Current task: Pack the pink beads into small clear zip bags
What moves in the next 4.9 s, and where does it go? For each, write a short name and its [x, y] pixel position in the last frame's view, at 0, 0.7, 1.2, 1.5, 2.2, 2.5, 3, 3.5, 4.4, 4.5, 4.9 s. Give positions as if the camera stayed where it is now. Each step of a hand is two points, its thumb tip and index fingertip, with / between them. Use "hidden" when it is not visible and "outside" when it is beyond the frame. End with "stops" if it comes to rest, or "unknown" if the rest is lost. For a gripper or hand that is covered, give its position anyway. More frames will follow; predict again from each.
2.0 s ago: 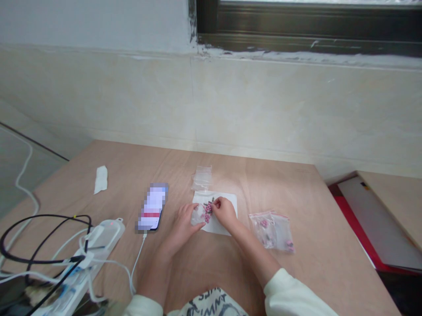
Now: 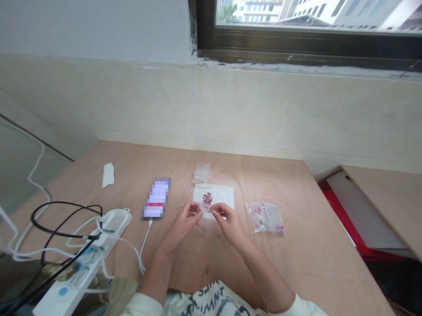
small clear zip bag: [206, 219] [206, 221] [211, 219] [213, 216] [279, 219] stops
small clear zip bag: hidden hidden hidden hidden hidden hidden [201, 172] [203, 173] [202, 217] [201, 221] [203, 232]
left hand: [203, 212]/[201, 208] [202, 214]/[203, 217] [211, 213]/[212, 216] [207, 208]/[207, 212] [197, 215]/[199, 215] [192, 215]/[195, 216] [190, 208]/[194, 211] [194, 201]/[196, 204] [197, 211]/[198, 215] [199, 219]/[201, 223] [203, 231]/[206, 233]
right hand: [212, 211]/[210, 212] [214, 214]/[215, 216] [211, 212]/[215, 215] [216, 209]/[217, 212] [281, 213]/[293, 212] [242, 192]/[244, 185] [208, 172]/[206, 169] [211, 170]/[208, 172] [206, 214]/[205, 217] [205, 212]/[206, 223] [202, 225]/[207, 231]

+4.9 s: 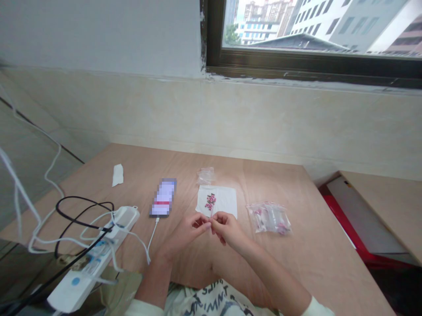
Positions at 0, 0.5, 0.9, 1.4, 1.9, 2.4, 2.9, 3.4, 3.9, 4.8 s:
small clear zip bag: [209, 226] [207, 229] [204, 219] [203, 209] [200, 202] stops
left hand: [210, 224]/[212, 227] [204, 222]/[202, 230] [200, 224]/[204, 209] [204, 219]/[203, 203] [202, 209]/[199, 195] [205, 207]/[201, 194] [203, 207]/[201, 194] [204, 207]/[201, 194] [205, 207]/[202, 194] [207, 207]/[204, 196]
right hand: [209, 219]/[213, 226] [211, 222]/[213, 230] [210, 229]/[212, 236] [214, 202]/[213, 206] [215, 196]/[214, 195] [210, 195]/[209, 194] [214, 196]/[213, 196] [215, 197]/[214, 196] [210, 196]/[209, 194] [219, 198]/[217, 198]

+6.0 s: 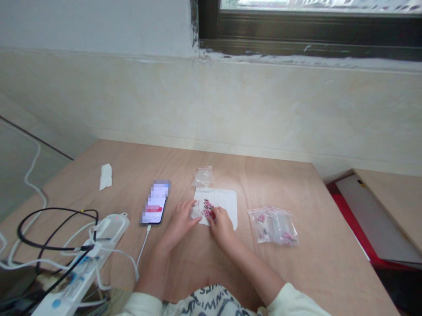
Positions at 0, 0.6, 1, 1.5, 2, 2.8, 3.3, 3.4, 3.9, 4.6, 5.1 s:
small clear zip bag: [197, 210] [197, 211] [197, 210] [197, 210] [199, 213] [208, 237] [208, 240] [208, 239] [210, 227] [293, 228] [290, 230]
left hand: [199, 217]/[197, 202] [200, 218]/[198, 203] [199, 217]/[197, 203] [200, 217]/[198, 202] [205, 216]/[200, 202] [198, 231]/[200, 231] [204, 235]/[205, 233] [206, 232]/[207, 234] [204, 224]/[205, 224] [193, 220]/[196, 221] [194, 215]/[197, 217]
right hand: [211, 217]/[209, 216] [210, 207]/[209, 206] [213, 208]/[212, 208] [219, 211]/[217, 212] [203, 212]/[201, 210] [217, 227]/[219, 233] [210, 233]/[214, 236] [209, 234]/[211, 235] [216, 230]/[215, 230] [290, 218]/[299, 215] [212, 182]/[207, 180]

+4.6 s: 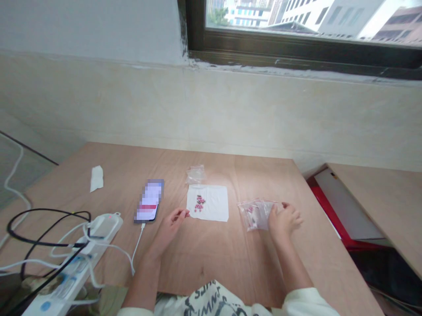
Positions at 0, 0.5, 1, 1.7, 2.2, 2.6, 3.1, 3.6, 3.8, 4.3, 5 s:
small clear zip bag: hidden [196, 174] [208, 197] [196, 227] [196, 223] [198, 226] [189, 216] [189, 218] [187, 217] [189, 211] [191, 209]
left hand: [187, 212]/[190, 214] [187, 208]/[191, 211] [193, 202]/[196, 200] [199, 228]/[195, 233] [190, 218]/[188, 223] [193, 222]/[206, 210] [188, 226]/[188, 208] [188, 227]/[189, 210] [187, 226]/[187, 209] [190, 219]/[190, 203] [192, 217]/[193, 202]
right hand: [274, 206]/[281, 204] [204, 179]/[199, 177] [220, 197]/[218, 197] [199, 226]/[201, 230] [204, 220]/[206, 226] [206, 220]/[208, 225] [201, 212]/[202, 213] [196, 214]/[195, 213] [204, 208]/[203, 206] [200, 208]/[199, 208] [198, 207]/[198, 207]

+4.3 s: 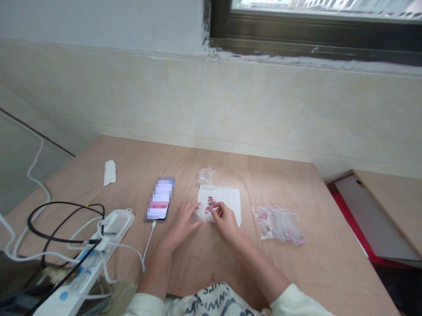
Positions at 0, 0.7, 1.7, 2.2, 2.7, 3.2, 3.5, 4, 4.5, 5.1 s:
right hand: [212, 210]/[211, 210] [210, 209]/[210, 209] [211, 233]/[210, 227] [216, 220]/[214, 222] [213, 211]/[213, 210] [210, 210]/[208, 209] [219, 205]/[216, 203] [211, 212]/[209, 211] [217, 208]/[213, 204] [219, 203]/[216, 204]

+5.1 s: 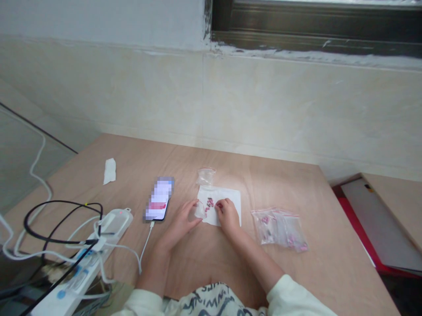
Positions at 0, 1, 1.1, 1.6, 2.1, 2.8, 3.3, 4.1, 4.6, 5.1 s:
small clear zip bag: [200, 210] [209, 237] [210, 238] [214, 236] [217, 224] [292, 228] [299, 235] stops
small clear zip bag: hidden hidden hidden hidden hidden hidden hidden [216, 171] [216, 222] [207, 257]
left hand: [200, 218]/[200, 202] [202, 231]/[204, 231] [203, 233]/[205, 234] [211, 230]/[212, 232] [213, 219]/[214, 222] [206, 220]/[208, 219] [193, 219]/[196, 220] [195, 204]/[197, 203] [206, 228]/[204, 231] [208, 253]/[202, 258]
right hand: [218, 206]/[215, 206] [219, 229]/[219, 231] [220, 230]/[221, 232] [217, 227]/[218, 230] [223, 220]/[224, 223] [292, 227]/[287, 230] [264, 208]/[267, 199] [224, 177]/[219, 178] [233, 224]/[238, 223] [206, 248]/[211, 257]

